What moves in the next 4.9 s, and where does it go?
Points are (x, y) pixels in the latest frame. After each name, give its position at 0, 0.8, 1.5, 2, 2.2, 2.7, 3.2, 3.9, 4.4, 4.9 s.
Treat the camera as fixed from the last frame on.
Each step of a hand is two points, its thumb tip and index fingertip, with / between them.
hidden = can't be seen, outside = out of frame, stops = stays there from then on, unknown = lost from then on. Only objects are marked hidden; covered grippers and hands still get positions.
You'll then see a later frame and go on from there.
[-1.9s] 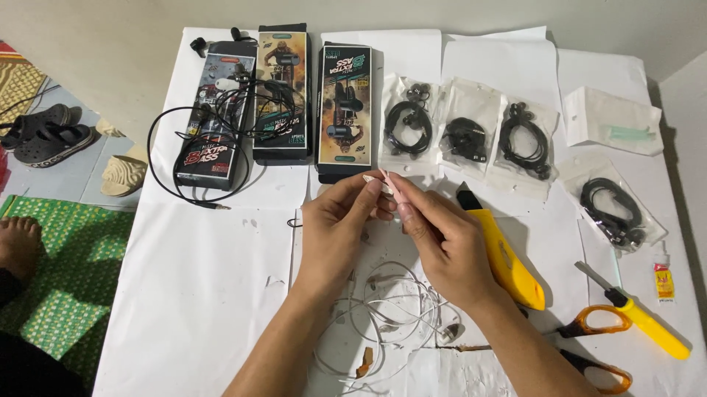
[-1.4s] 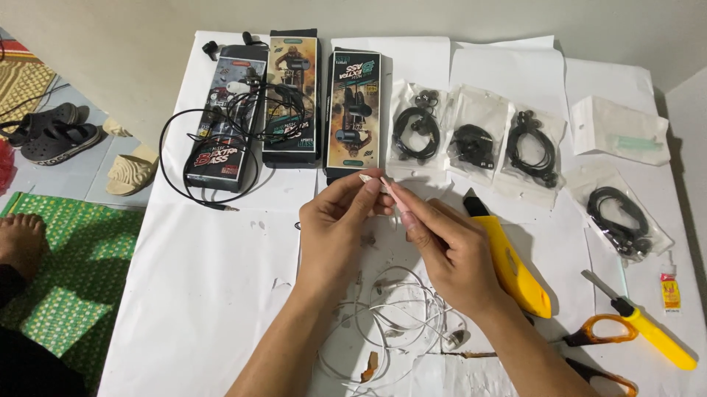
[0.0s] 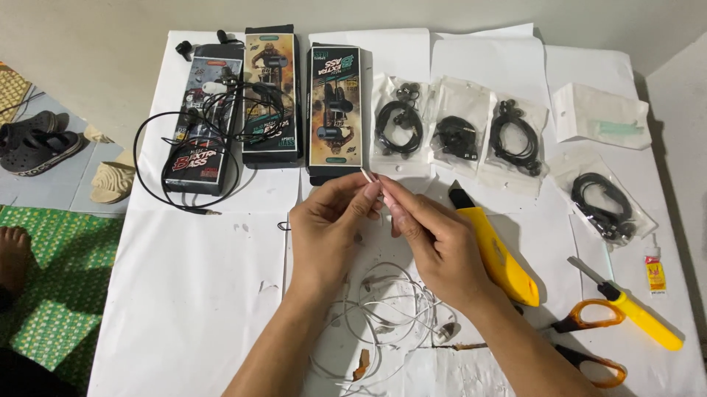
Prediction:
pink tweezers: (389, 200) (399, 194) stops
small white earphone remote casing: (369, 180) (384, 183) (392, 187) (393, 187) (393, 187) (392, 189) stops
left hand: (374, 190)/(371, 178) (388, 198)/(388, 185) (395, 203)/(396, 180) (399, 204)/(400, 181) (398, 203)/(400, 181) (401, 204)/(400, 183) (398, 207)/(398, 183) (398, 209)/(398, 185) stops
right hand: (397, 211)/(379, 180) (406, 207)/(391, 177) (407, 205)/(394, 170) stops

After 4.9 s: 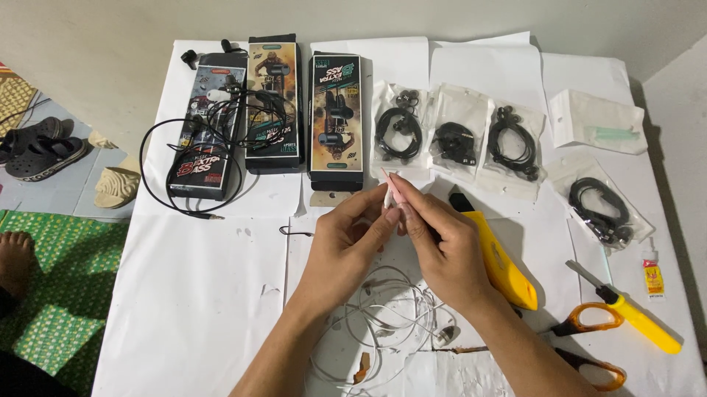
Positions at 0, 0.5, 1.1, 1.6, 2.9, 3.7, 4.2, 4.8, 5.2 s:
pink tweezers: (400, 198) (400, 198) (399, 198) (399, 198) (408, 194) (412, 202) (417, 209) (415, 211) (411, 211)
left hand: (395, 218)/(395, 190) (396, 220)/(396, 191) (395, 219)/(394, 191) (397, 220)/(394, 192) (380, 207)/(390, 193) (378, 201)/(387, 198) (382, 203)/(391, 200) (379, 202)/(388, 198) (376, 200)/(384, 195)
right hand: (403, 208)/(387, 175) (403, 208)/(387, 175) (403, 209)/(387, 175) (403, 208)/(387, 174) (411, 201)/(405, 168) (427, 205)/(407, 179) (437, 199)/(412, 174) (430, 202)/(413, 173) (421, 207)/(409, 175)

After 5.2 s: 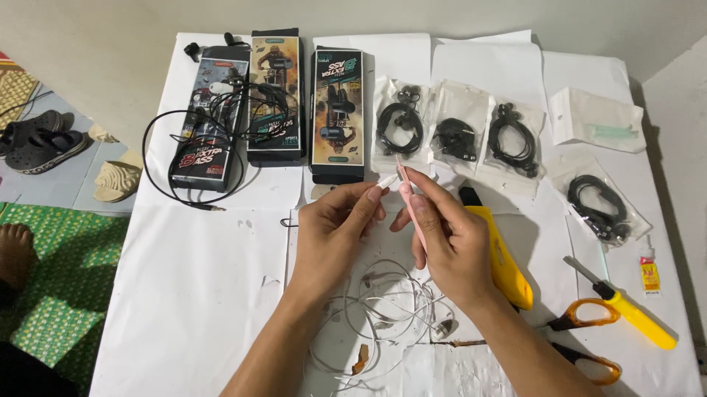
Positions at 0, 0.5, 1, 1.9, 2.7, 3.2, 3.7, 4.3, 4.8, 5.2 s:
pink tweezers: (411, 205) (395, 218) (396, 217) (389, 235) (382, 243) (418, 211) (433, 210) (433, 201) (439, 196) (402, 206)
small white earphone remote casing: (387, 182) (374, 182) (372, 184) hidden hidden hidden (374, 209) (373, 207) (372, 205) (367, 189)
left hand: (376, 194)/(383, 189) (374, 189)/(388, 195) (365, 190)/(388, 189) (419, 232)/(364, 166) (326, 168)/(327, 149) (279, 172)/(359, 155) (315, 183)/(303, 135) (386, 216)/(378, 179) (382, 220)/(377, 201) (373, 197)/(372, 179)
right hand: (421, 201)/(409, 169) (400, 212)/(384, 185) (411, 205)/(390, 179) (397, 228)/(375, 192) (392, 230)/(370, 213) (395, 224)/(402, 198) (403, 206)/(415, 206) (410, 193)/(421, 189) (418, 195)/(419, 188) (406, 216)/(396, 192)

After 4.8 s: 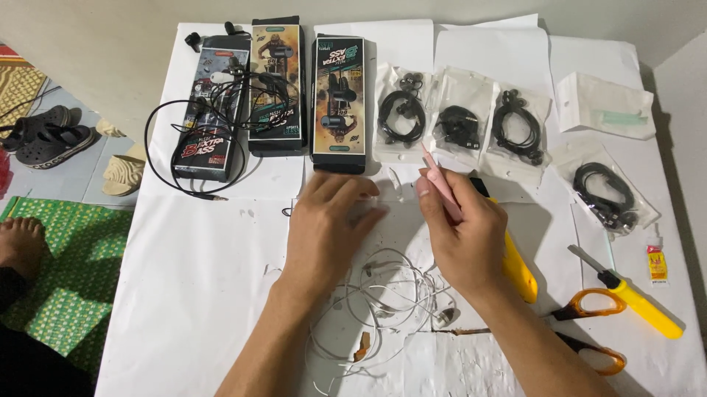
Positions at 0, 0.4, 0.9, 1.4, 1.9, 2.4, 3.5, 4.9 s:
pink tweezers: (442, 186) (405, 197) (399, 193) (396, 193) (407, 178) (411, 182) (408, 185) (421, 173)
small white earphone remote casing: (374, 196) (369, 180) (379, 187) (380, 188) (389, 189) (388, 189) (378, 178) (362, 170)
left hand: (385, 212)/(379, 192) (375, 187)/(375, 170) (387, 203)/(377, 172) (381, 201)/(368, 165) (390, 207)/(379, 171) (386, 202)/(384, 181) (363, 183)/(363, 175) (360, 182)/(350, 157)
right hand: (421, 186)/(422, 179) (408, 207)/(398, 182) (405, 203)/(393, 181) (399, 199)/(387, 171) (407, 191)/(397, 161) (416, 193)/(407, 167) (408, 201)/(407, 169) (420, 185)/(416, 160)

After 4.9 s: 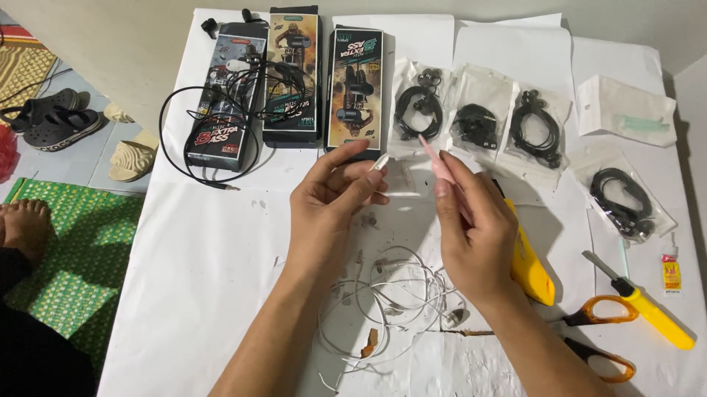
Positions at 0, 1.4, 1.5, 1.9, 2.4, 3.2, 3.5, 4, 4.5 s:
pink tweezers: (441, 169) (421, 230) (407, 219) (396, 204) (408, 214) (441, 201) (444, 213) (411, 265) (411, 265)
small white earphone remote casing: (380, 163) (342, 161) (342, 160) (341, 161) (341, 161) (363, 169) (378, 174) (402, 180) (410, 189)
left hand: (377, 176)/(367, 149) (335, 158)/(342, 143) (335, 158)/(342, 143) (337, 159)/(342, 144) (338, 159)/(343, 144) (360, 170)/(369, 152) (369, 175)/(381, 156) (391, 193)/(402, 165) (403, 199)/(411, 173)
right hand: (439, 181)/(437, 155) (399, 206)/(393, 195) (389, 215)/(384, 211) (383, 216)/(386, 220) (413, 190)/(422, 192) (460, 171)/(472, 173) (465, 163)/(469, 168) (427, 178)/(424, 176) (417, 183)/(415, 186)

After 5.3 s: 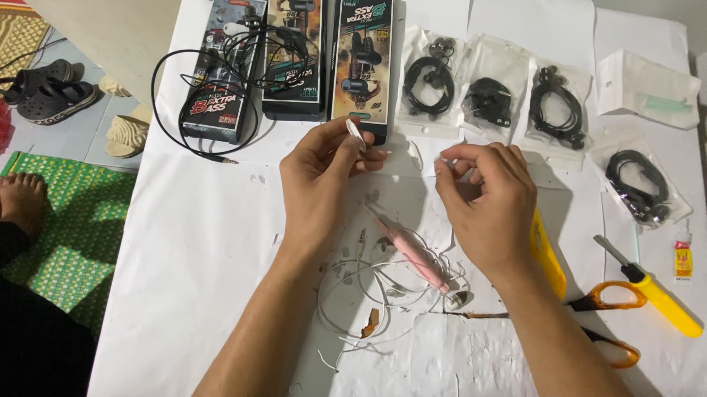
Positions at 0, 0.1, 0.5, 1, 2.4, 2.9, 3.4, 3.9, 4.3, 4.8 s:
pink tweezers: (411, 253) (411, 253) (389, 233) (400, 216) (402, 216) (404, 214) (406, 213) (459, 220) (490, 130) (489, 166)
small white earphone remote casing: (356, 135) (354, 135) (356, 134) (356, 134) (358, 137) (360, 137) (364, 135) (380, 141) (402, 156) (429, 165)
left hand: (352, 142)/(356, 120) (354, 141)/(356, 120) (354, 141)/(358, 121) (355, 141)/(359, 121) (357, 144)/(363, 124) (359, 145)/(365, 125) (361, 147)/(367, 126) (373, 155)/(383, 135) (393, 169)/(406, 151) (415, 179)/(426, 169)
right hand: (441, 162)/(446, 158) (431, 172)/(431, 172) (390, 229)/(399, 228) (403, 221)/(406, 216) (401, 220)/(400, 213) (402, 220)/(401, 213) (403, 221)/(404, 212) (443, 175)/(448, 165) (492, 134)/(495, 125) (476, 158)/(472, 138)

